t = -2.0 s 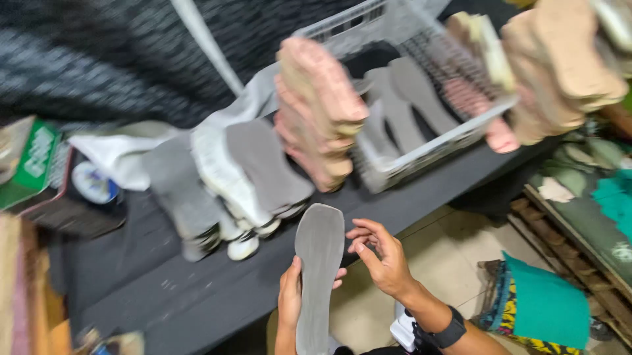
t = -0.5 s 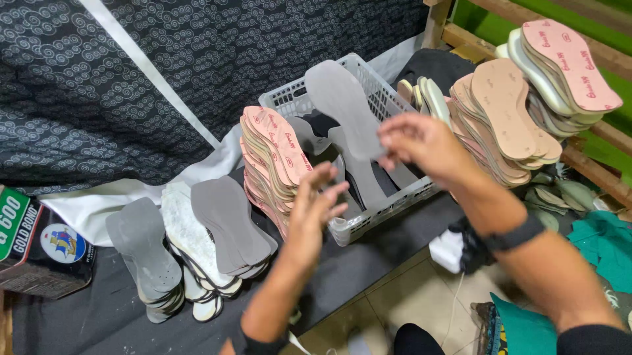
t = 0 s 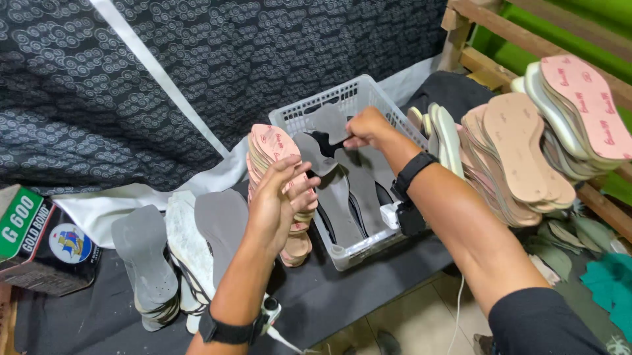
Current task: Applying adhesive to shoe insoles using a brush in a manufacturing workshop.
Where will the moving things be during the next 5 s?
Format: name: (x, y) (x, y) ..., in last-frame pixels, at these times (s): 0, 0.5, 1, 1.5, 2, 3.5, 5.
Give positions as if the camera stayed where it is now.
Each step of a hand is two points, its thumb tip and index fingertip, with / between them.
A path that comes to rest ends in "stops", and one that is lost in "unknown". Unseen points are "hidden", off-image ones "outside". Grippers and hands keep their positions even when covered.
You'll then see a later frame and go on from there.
gray insole: (327, 121) (336, 134) (331, 138) (331, 138) (331, 138) hidden hidden
gray insole: (221, 227) (221, 227) (221, 227) (221, 227) (221, 227) outside outside
left hand: (288, 171)/(296, 160) (282, 176)/(291, 167) (289, 188)/(299, 178) (213, 307)/(224, 292) outside outside outside
right hand: (349, 127)/(346, 129) (356, 138)/(353, 142) (340, 118)/(333, 114) (339, 257)/(324, 245) (248, 293)/(251, 278) outside outside

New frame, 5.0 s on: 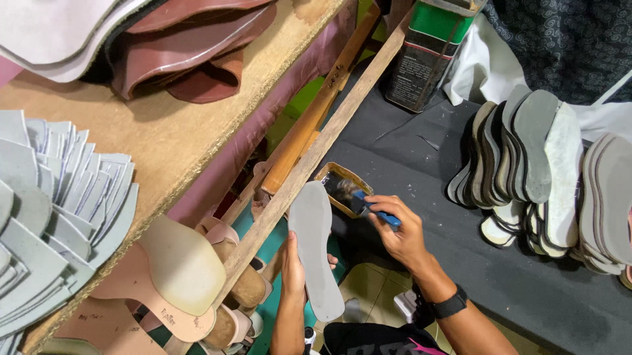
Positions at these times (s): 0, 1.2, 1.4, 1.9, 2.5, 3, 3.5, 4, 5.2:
gray insole: (314, 248) (335, 252) (338, 256) (344, 260) (352, 271) (363, 272) (392, 276) (444, 300) (497, 322)
blue-handled glue brush: (369, 206) (401, 209) (388, 227) (403, 246) (415, 251) (424, 305) (483, 303) (597, 352) outside
left hand: (289, 232)/(319, 228) (311, 235)/(347, 236) (316, 237)/(350, 238) (325, 239)/(358, 241) (338, 251)/(366, 251) (350, 254)/(377, 249) (388, 261)/(408, 252) (455, 290)/(477, 282) (534, 310)/(549, 315)
right hand: (369, 215)/(374, 207) (410, 215)/(409, 207) (385, 239)/(389, 232) (399, 262)/(400, 252) (412, 265)/(414, 256) (418, 317)/(422, 309) (480, 315)/(486, 309) outside outside

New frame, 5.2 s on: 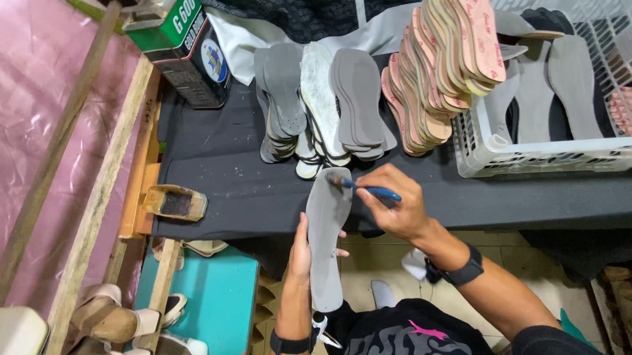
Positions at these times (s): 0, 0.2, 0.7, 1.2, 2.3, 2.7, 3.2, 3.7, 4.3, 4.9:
gray insole: (325, 237) (325, 234) (330, 230) (334, 230) (331, 234) (326, 234) (323, 232) (328, 233) (318, 222) (305, 215)
blue-handled glue brush: (365, 188) (343, 217) (354, 206) (359, 199) (372, 193) (376, 198) (372, 201) (370, 187) (345, 215) (348, 259)
left hand: (300, 216)/(332, 211) (298, 211)/(330, 208) (302, 208)/(337, 205) (288, 210)/(338, 198) (307, 212)/(343, 218) (299, 210)/(337, 215) (294, 210)/(328, 209) (302, 208)/(335, 209) (291, 203)/(324, 197) (274, 204)/(312, 198)
right hand: (359, 194)/(359, 188) (342, 231)/(340, 220) (350, 220)/(350, 207) (355, 212)/(356, 202) (367, 204)/(366, 195) (369, 202)/(369, 195) (368, 209)/(368, 201) (362, 199)/(362, 190) (342, 228)/(340, 219) (348, 268)/(345, 261)

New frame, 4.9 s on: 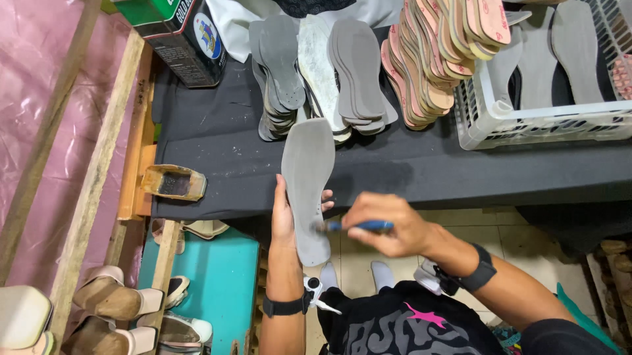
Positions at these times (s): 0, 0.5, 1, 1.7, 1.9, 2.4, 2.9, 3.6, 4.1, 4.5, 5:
gray insole: (307, 189) (301, 190) (288, 190) (266, 185) (269, 187) (283, 193) (284, 188) (262, 179) (228, 173) (207, 175) (192, 175)
blue-handled glue brush: (352, 226) (343, 238) (340, 261) (339, 251) (338, 255) (325, 264) (326, 268) (296, 246) (228, 220) (210, 222) (207, 223)
left hand: (276, 178)/(314, 172) (267, 179)/(307, 171) (254, 183)/(292, 174) (233, 192)/(266, 171) (237, 193)/(271, 174) (251, 191)/(287, 178) (252, 185)/(286, 172) (227, 177)/(262, 164) (194, 167)/(235, 159) (172, 168)/(215, 160) (158, 170)/(199, 161)
right hand: (352, 234)/(348, 227) (341, 248)/(338, 238) (340, 267)/(337, 261) (337, 258)/(336, 252) (337, 259)/(335, 252) (324, 276)/(322, 268) (327, 280)/(324, 272) (300, 248)/(298, 243) (238, 234)/(234, 229) (223, 231)/(219, 227) (223, 224)/(220, 220)

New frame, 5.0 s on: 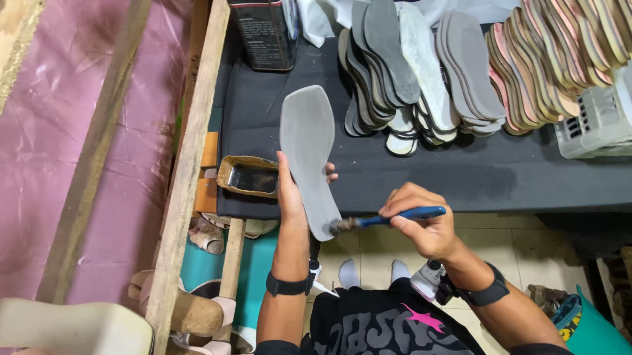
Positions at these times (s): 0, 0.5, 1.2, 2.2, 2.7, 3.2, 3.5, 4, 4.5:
gray insole: (309, 162) (262, 194) (239, 215) (246, 241) (348, 197) (609, 170) outside outside outside
blue-handled glue brush: (387, 219) (344, 217) (315, 241) (266, 179) (251, 180) stops
left hand: (275, 154)/(312, 146) (236, 191)/(275, 175) (215, 213)/(247, 192) (217, 240)/(247, 219) (311, 185)/(340, 180) (523, 140)/(543, 156) outside outside outside
right hand: (390, 221)/(385, 216) (339, 210)/(337, 214) (309, 247)/(306, 245) (288, 210)/(256, 189) (396, 180)/(390, 161) (587, 188)/(585, 171) outside outside outside

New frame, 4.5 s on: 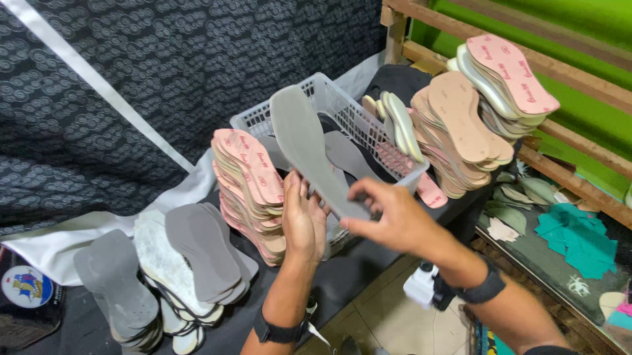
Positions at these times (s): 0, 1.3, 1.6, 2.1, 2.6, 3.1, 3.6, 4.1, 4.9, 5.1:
gray insole: (311, 153) (307, 117) (299, 117) (299, 117) hidden hidden hidden hidden hidden hidden
gray insole: (202, 250) (202, 250) (202, 250) (202, 250) (202, 250) (202, 250) (187, 247) (118, 315) outside outside
left hand: (294, 180)/(303, 161) (259, 203)/(272, 193) (259, 206)/(271, 196) (189, 288)/(202, 273) outside outside outside outside outside outside
right hand: (345, 225)/(353, 198) (322, 132)/(335, 124) (311, 118)/(321, 110) (262, 154)/(247, 131) (220, 339)/(208, 326) (183, 298)/(191, 281) (203, 291)/(223, 280) outside outside outside

